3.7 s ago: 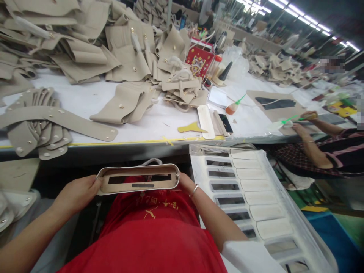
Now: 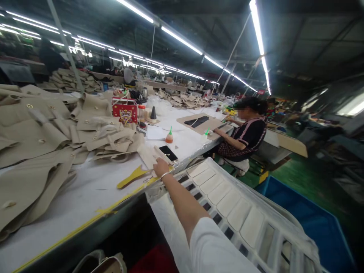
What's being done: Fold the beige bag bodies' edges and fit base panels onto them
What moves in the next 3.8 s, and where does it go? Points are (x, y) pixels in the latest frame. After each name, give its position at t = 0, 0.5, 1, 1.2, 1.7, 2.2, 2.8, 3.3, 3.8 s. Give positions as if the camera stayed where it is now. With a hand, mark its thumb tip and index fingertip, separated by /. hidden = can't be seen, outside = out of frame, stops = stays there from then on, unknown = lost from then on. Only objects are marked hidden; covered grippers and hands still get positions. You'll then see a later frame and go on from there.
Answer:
beige bag body with handle: (105, 265) (105, 265) (105, 265) (105, 265) (105, 265) outside outside outside outside
cream base panel with lining: (149, 157) (120, 161) (10, 272) outside outside outside outside outside outside
right hand: (155, 164)/(157, 162) (130, 173)/(127, 171) outside/(58, 228) outside/(43, 259) outside outside outside outside/(81, 254) outside/(97, 270)

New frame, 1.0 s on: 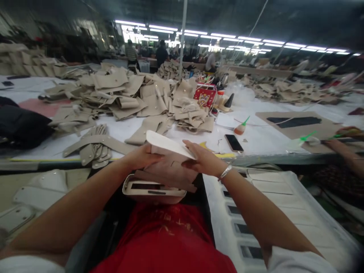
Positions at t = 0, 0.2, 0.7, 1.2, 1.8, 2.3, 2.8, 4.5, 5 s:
beige bag body with handle: (154, 190) (154, 190) (154, 190) (143, 197) (158, 191) (153, 193) (151, 194) (162, 196) (157, 193)
cream base panel with lining: (169, 147) (159, 154) (147, 169) (146, 172) (149, 186) (154, 185) (155, 185) (161, 186) (154, 187)
left hand: (163, 161)/(164, 156) (142, 175)/(140, 171) (129, 179)/(130, 181) (132, 183)/(135, 175) (134, 182)/(131, 172) (153, 204)/(154, 192) (161, 203)/(173, 189) (131, 182)/(128, 189) (127, 182)/(125, 188)
right hand: (185, 166)/(184, 141) (177, 167)/(175, 151) (170, 185)/(167, 160) (167, 188)/(163, 164) (161, 196)/(154, 179) (174, 174)/(173, 167) (184, 187)/(177, 180) unknown

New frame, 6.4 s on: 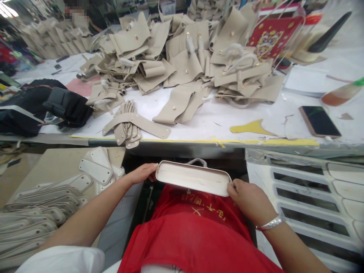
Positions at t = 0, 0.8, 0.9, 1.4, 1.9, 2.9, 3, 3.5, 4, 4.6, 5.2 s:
beige bag body with handle: (193, 178) (195, 179) (195, 179) (195, 176) (188, 179) (187, 178) (186, 176) (189, 179) (190, 179) (197, 184) (192, 181)
cream base panel with lining: (193, 179) (195, 180) (195, 179) (195, 177) (188, 179) (187, 178) (186, 176) (189, 180) (190, 181) (197, 184) (192, 181)
left hand: (159, 166)/(158, 175) (162, 170)/(158, 176) (161, 168)/(159, 175) (164, 169)/(158, 174) (208, 202)/(211, 193) (214, 205)/(221, 190) (215, 209)/(222, 191) (158, 170)/(153, 173) (174, 169)/(172, 163) (205, 173)/(211, 175) (199, 175)/(208, 175)
right hand: (230, 186)/(235, 193) (233, 186)/(237, 192) (233, 185)/(236, 192) (229, 181)/(234, 192) (232, 185)/(235, 192) (224, 181)/(231, 187) (222, 181)/(232, 188) (220, 181)/(228, 190) (224, 180)/(227, 178) (221, 176)/(221, 177) (210, 174)/(216, 172)

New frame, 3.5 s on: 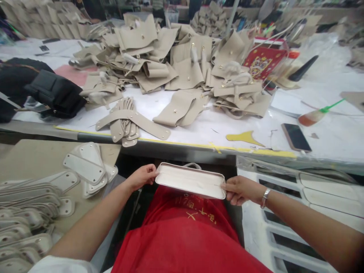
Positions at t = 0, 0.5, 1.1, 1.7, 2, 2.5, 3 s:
beige bag body with handle: (191, 181) (191, 181) (198, 187) (194, 183) (190, 181) stops
cream base panel with lining: (191, 182) (191, 183) (198, 186) (194, 183) (190, 181) stops
left hand: (159, 171)/(153, 174) (177, 170)/(174, 164) (207, 176)/(212, 179) (200, 177)/(208, 179) (188, 173)/(196, 175) (164, 168)/(174, 169) (166, 170)/(170, 169)
right hand: (220, 185)/(227, 193) (224, 184)/(226, 181) (221, 179)/(220, 181) (211, 177)/(217, 176) (202, 174)/(209, 171) (178, 169)/(184, 165) (190, 172)/(197, 169)

